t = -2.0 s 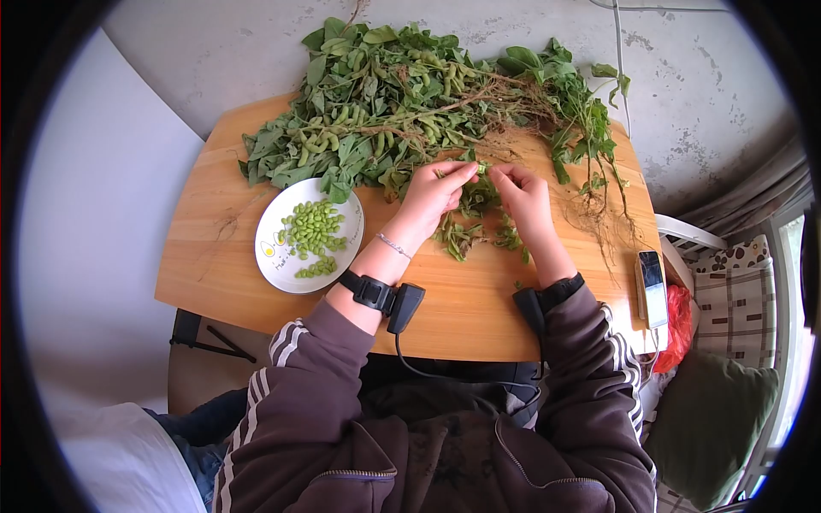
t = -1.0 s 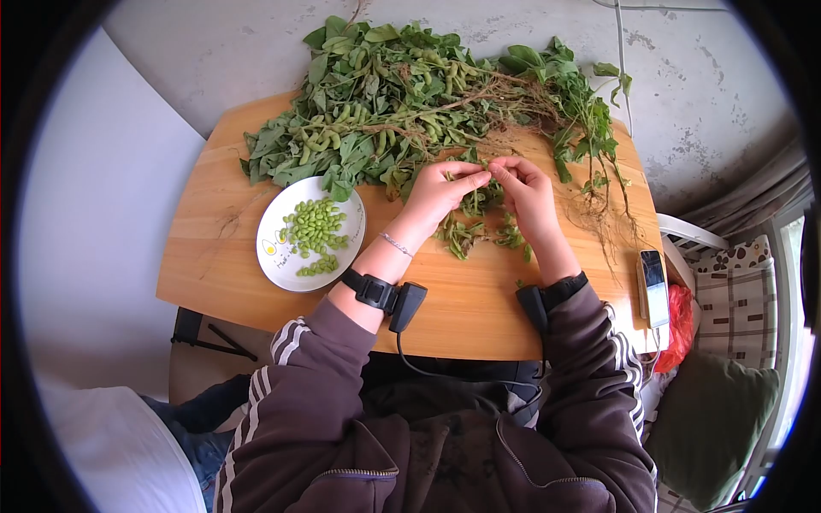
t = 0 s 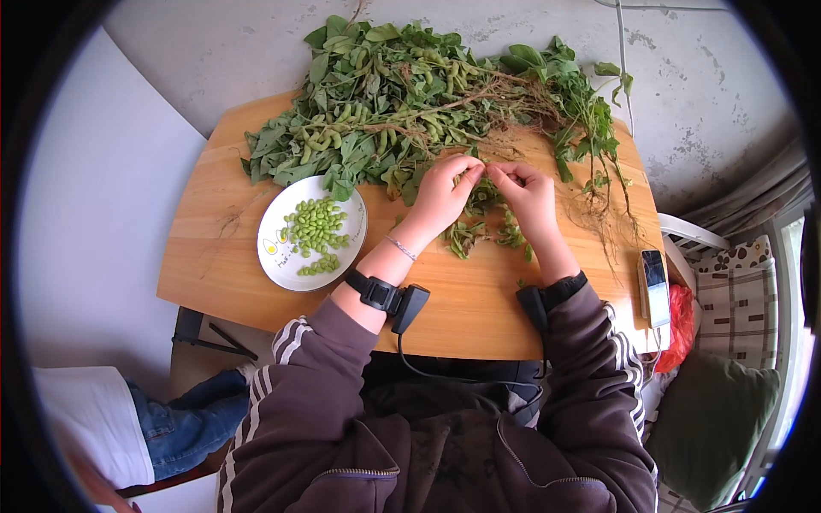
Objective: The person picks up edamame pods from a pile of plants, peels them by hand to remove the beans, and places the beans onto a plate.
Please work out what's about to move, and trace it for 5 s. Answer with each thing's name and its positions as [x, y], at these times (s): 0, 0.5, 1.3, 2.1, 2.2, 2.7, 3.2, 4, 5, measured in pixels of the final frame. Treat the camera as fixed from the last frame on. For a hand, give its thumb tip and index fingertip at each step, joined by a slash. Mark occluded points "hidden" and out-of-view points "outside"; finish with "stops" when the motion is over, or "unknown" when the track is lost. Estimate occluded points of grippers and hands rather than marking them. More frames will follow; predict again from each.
green edamame pod: hidden hidden [468, 189] [487, 168] [486, 169] [486, 173] [488, 174] [495, 171] [494, 171]
left hand: [480, 168]/[478, 167] [482, 169]/[481, 167] [461, 144]/[495, 170] [484, 173]/[479, 168] [484, 172]/[482, 171] [478, 166]/[476, 184] [479, 166]/[481, 180] [482, 167]/[487, 173] [468, 157]/[469, 156]
right hand: [492, 170]/[491, 171] [522, 158]/[528, 178] [476, 186]/[476, 181] [491, 169]/[495, 176] [491, 169]/[495, 177] [491, 170]/[490, 188] [496, 167]/[497, 188] [510, 160]/[510, 182] [501, 170]/[497, 184]

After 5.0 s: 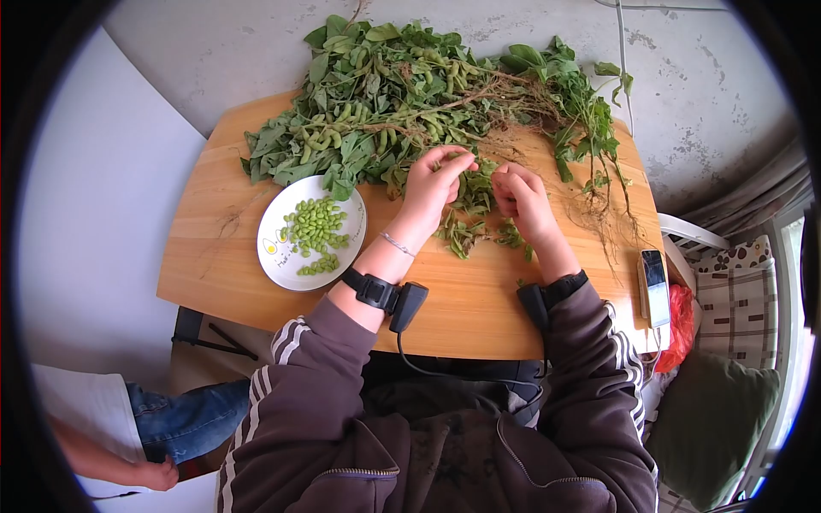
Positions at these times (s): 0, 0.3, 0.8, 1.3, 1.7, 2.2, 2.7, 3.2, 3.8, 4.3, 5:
left hand: [468, 157]/[469, 155] [471, 165]/[474, 152] [487, 176]/[488, 165] [484, 182]/[481, 175] [486, 184]/[481, 174] [483, 185]/[478, 178] [479, 187]/[475, 182] [484, 183]/[479, 179] [481, 186]/[478, 180] [484, 180]/[479, 169] [480, 167]/[480, 167]
right hand: [501, 170]/[497, 183] [496, 164]/[492, 184] [501, 163]/[498, 187] [494, 170]/[493, 187] [494, 172]/[494, 179] [488, 174]/[492, 180] [486, 178]/[488, 181] [489, 175]/[490, 181] stops

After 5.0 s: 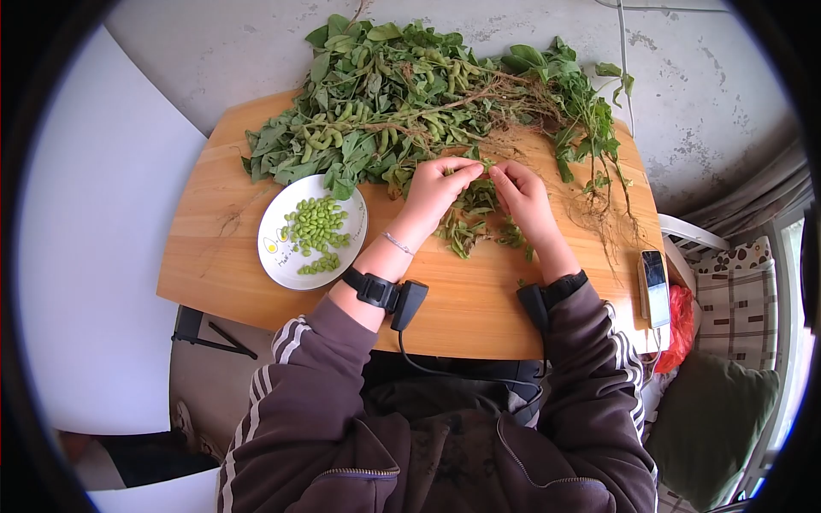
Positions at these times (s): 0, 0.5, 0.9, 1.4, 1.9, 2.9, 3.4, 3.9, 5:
right hand: [493, 171]/[489, 180] [491, 171]/[496, 168] [487, 172]/[491, 172] [496, 167]/[491, 173] [497, 166]/[490, 169] [511, 157]/[492, 158] [502, 164]/[495, 166] [493, 172]/[496, 173] [494, 166]/[497, 177]

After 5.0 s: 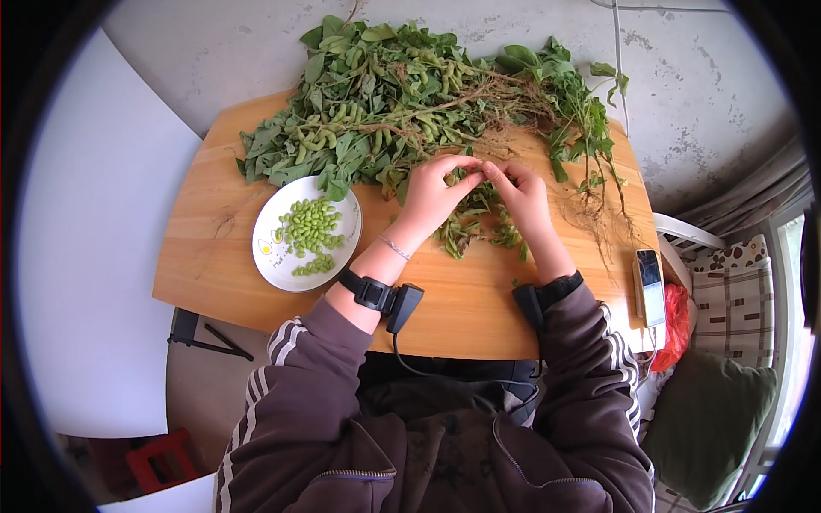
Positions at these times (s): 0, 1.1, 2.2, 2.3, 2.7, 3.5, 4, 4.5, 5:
green edamame pod: [484, 168] [495, 190] [481, 176] [482, 177] [481, 177] [483, 173] stops
left hand: [484, 177]/[479, 162] [489, 194]/[491, 204] [481, 184]/[472, 190] [480, 185]/[472, 190] [481, 187]/[472, 191] [481, 184]/[478, 185] [475, 175]/[473, 173] [470, 170]/[475, 171] [484, 182]/[477, 157]
right hand: [488, 167]/[491, 178] [502, 178]/[514, 200] [488, 179]/[489, 174] [490, 181]/[490, 178] [491, 179]/[491, 169] [493, 177]/[494, 168] [484, 183]/[489, 174] [489, 177]/[488, 174] [490, 175]/[491, 178]

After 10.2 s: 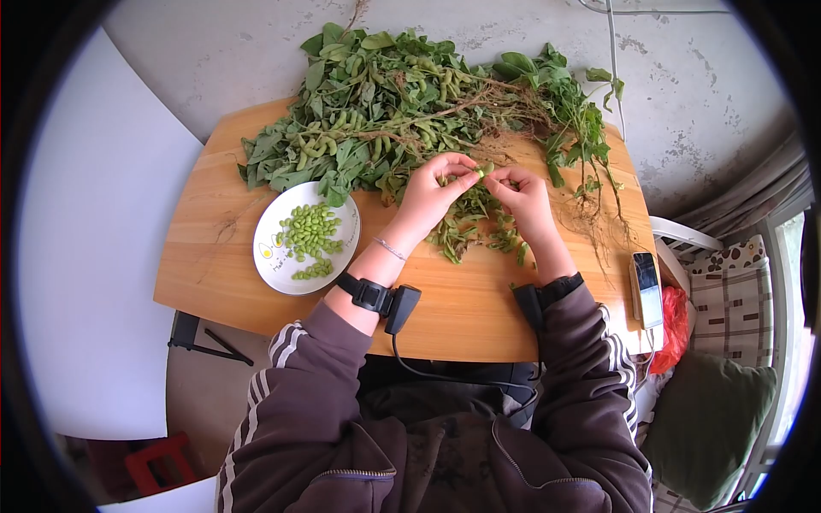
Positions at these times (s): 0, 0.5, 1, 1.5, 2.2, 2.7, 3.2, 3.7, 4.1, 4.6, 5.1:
green edamame pod: [484, 172] [490, 177] [488, 176] [483, 176] [484, 175] [498, 190] [493, 188] [480, 178] stops
handful of edamame pods: [445, 180] [449, 186] [448, 184] [449, 184] [449, 183] [465, 197] [444, 183] [448, 182] [440, 178] stops
left hand: [477, 175]/[477, 164] [480, 184]/[478, 174] [478, 180]/[477, 173] [475, 179]/[473, 174] [478, 181]/[476, 178] [494, 199]/[497, 185] [477, 173]/[475, 165] [476, 178]/[474, 170] [469, 171]/[469, 171] [476, 175]/[476, 169] [469, 168]/[473, 167]

